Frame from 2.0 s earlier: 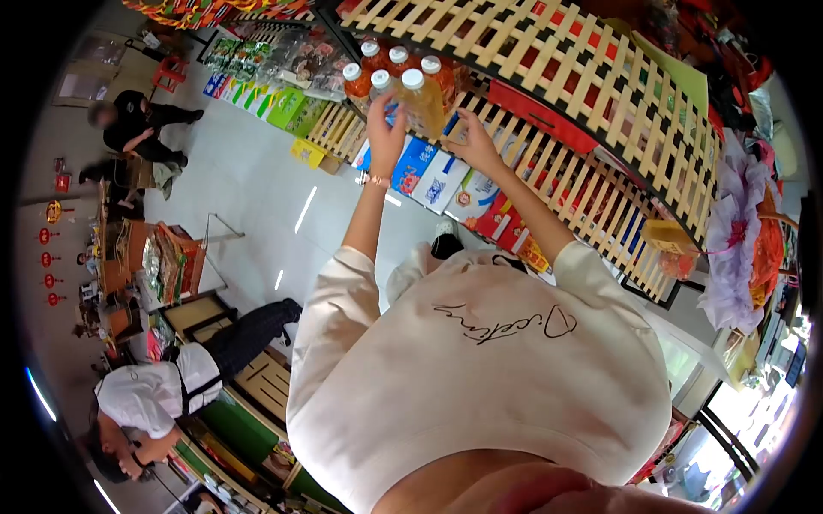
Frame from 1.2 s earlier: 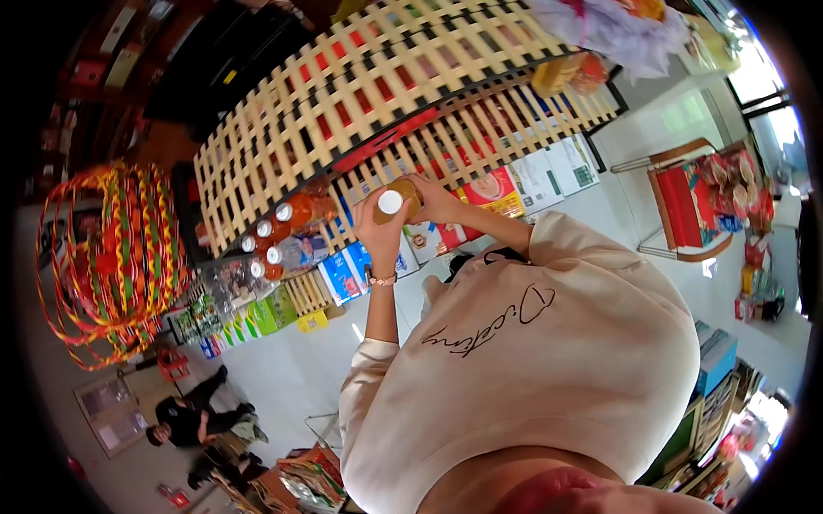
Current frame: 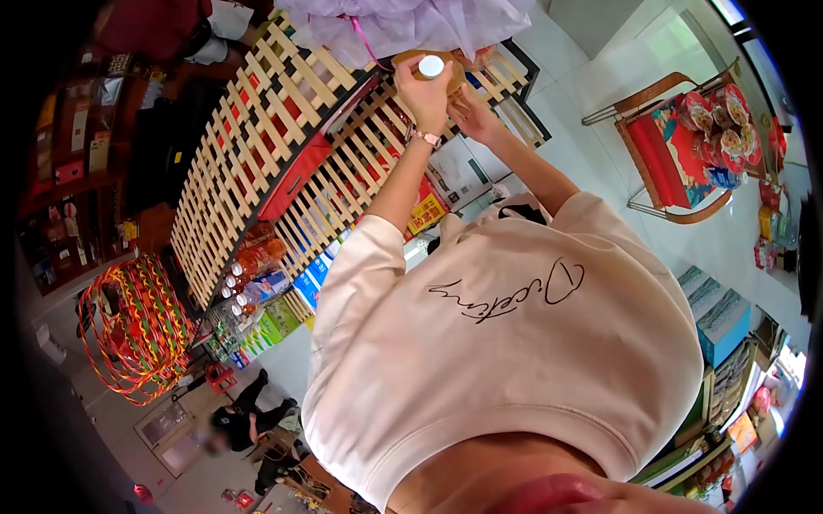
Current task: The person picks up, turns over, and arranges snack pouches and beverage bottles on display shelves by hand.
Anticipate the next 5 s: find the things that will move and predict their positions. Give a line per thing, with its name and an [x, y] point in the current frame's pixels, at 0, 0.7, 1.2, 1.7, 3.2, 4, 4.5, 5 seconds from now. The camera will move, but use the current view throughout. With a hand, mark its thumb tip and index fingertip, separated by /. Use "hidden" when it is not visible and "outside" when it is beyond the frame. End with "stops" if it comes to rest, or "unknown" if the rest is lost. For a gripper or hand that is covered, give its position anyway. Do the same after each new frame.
orange drink bottle with white cap: [260, 254] [260, 254] [260, 254] [260, 254] [373, 119] [397, 88] hidden hidden
left hand: [449, 65]/[422, 62] [412, 118]/[401, 114] [401, 281]/[405, 279] [282, 298]/[275, 299] [361, 125]/[344, 124] [378, 77]/[376, 79] [352, 177]/[348, 173] [360, 324]/[358, 322]
right hand: [468, 86]/[455, 90] [463, 82]/[454, 88] [412, 175]/[410, 179] [290, 256]/[291, 252] [387, 150]/[382, 139] [402, 114]/[404, 100] [444, 156]/[439, 151] [373, 212]/[373, 213]

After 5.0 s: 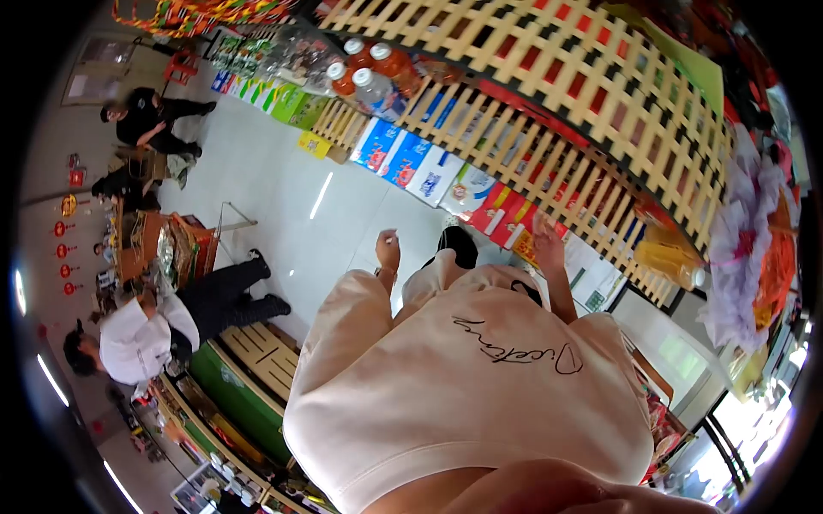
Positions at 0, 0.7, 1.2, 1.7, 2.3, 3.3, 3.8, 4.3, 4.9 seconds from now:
orange drink bottle with white cap: [440, 71] [443, 72] [446, 108] [575, 182] [663, 252] [653, 231] stops
left hand: [394, 235]/[394, 230] [419, 67]/[411, 54] [450, 116]/[447, 93] [580, 191]/[578, 167] [668, 262]/[671, 239] [634, 247]/[633, 228] [423, 248]/[413, 243] [431, 217]/[425, 210] [399, 57]/[387, 55]
right hand: [550, 227]/[545, 224] [438, 65]/[445, 63] [447, 119]/[454, 88] [571, 197]/[598, 180] [641, 265]/[646, 256] [645, 251]/[644, 246] [652, 247]/[642, 233] [653, 246]/[642, 237] [507, 170]/[500, 164]

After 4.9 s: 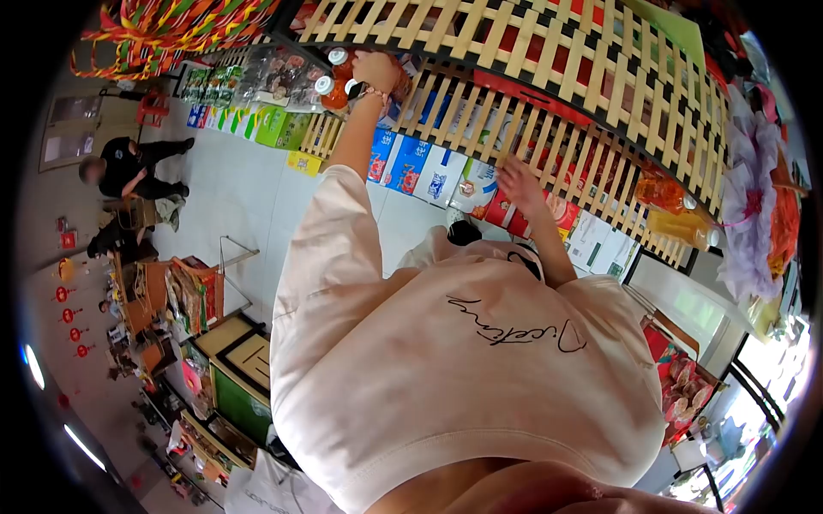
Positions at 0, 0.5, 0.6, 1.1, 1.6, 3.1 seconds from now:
orange drink bottle with white cap: [390, 80] [464, 102] [499, 119] [648, 232] [672, 237] [657, 225]
left hand: [389, 61]/[375, 60] [481, 103]/[471, 91] [517, 124]/[507, 109] [658, 246]/[659, 228] [684, 247]/[681, 228] [375, 93]/[350, 79]
right hand: [520, 162]/[511, 157] [514, 172]/[506, 165] [530, 176]/[522, 169] [626, 241]/[625, 232] [654, 244]/[653, 237] [490, 152]/[482, 146]

